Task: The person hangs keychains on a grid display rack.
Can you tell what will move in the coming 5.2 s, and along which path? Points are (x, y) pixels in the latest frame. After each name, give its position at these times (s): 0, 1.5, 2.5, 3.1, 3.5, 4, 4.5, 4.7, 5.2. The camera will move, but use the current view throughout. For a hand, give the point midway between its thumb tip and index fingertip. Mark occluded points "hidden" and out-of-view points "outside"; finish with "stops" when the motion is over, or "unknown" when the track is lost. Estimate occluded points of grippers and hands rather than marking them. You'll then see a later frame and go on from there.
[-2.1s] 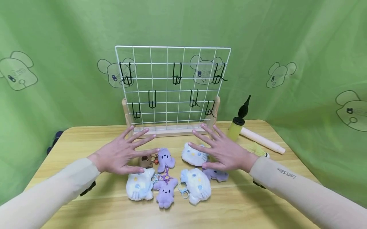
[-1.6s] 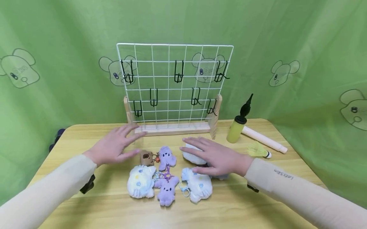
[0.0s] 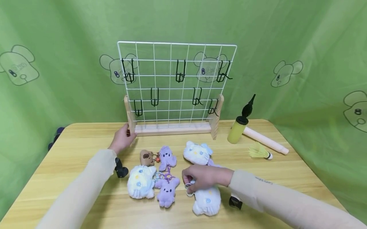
white plush cat keychain: (206, 200) (151, 131) (133, 103) (133, 100) stops
right hand: (197, 187) (159, 101) (141, 77) (157, 85) (177, 127) (183, 173) (185, 178) (185, 175) (187, 171)

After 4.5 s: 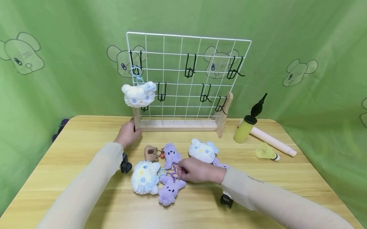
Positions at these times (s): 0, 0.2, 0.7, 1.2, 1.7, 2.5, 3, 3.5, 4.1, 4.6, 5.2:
purple plush bunny keychain: (170, 190) (170, 190) (171, 190) (182, 176) (192, 151) (192, 95) (189, 96) (188, 90) stops
right hand: (189, 176) (190, 173) (192, 170) (192, 154) (200, 126) (206, 71) (203, 75) (212, 71) (196, 114) (170, 165) (171, 172)

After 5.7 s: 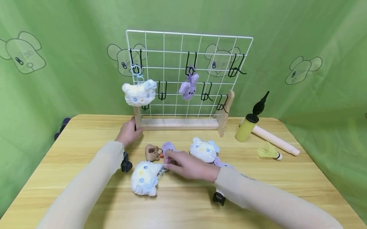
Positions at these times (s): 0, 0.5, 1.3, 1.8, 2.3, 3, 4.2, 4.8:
white plush cat keychain: (145, 178) (156, 172) (217, 137) (235, 102) (229, 96) stops
right hand: (174, 165) (182, 152) (232, 109) (258, 73) (249, 73) (261, 75) (186, 164) (181, 158)

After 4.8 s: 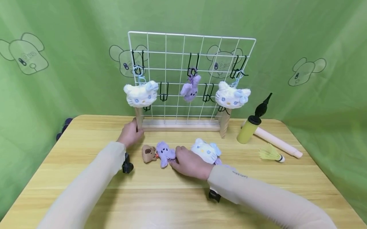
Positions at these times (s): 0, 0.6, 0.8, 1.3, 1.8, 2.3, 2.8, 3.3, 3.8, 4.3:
purple plush bunny keychain: (165, 153) (163, 154) (164, 156) (166, 158) (175, 152) (169, 130) (162, 119) (164, 115) stops
right hand: (182, 159) (183, 158) (184, 158) (186, 155) (184, 136) (180, 110) (176, 102) (178, 103) (199, 126) (226, 153)

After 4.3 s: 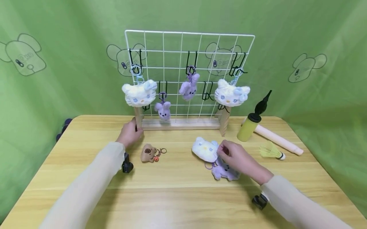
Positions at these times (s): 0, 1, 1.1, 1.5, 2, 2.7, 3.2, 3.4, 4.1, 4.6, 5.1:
purple plush bunny keychain: (225, 171) (229, 180) (231, 182) (229, 174) (221, 142) (207, 122) (206, 118) (206, 114) stops
right hand: (226, 151) (220, 166) (223, 166) (229, 154) (228, 121) (223, 102) (227, 109) (230, 118) (173, 149) (166, 149) (168, 149)

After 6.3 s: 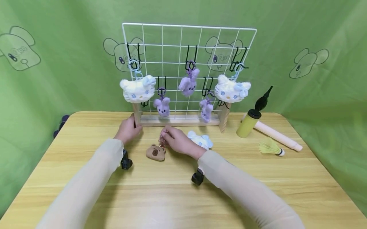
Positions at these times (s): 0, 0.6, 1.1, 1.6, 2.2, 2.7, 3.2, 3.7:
brown plush capybara keychain: (155, 153) (159, 138) (145, 124) (145, 124) (144, 121) stops
right hand: (171, 135) (165, 116) (157, 106) (156, 105) (157, 104) (162, 109) (199, 131) (214, 139)

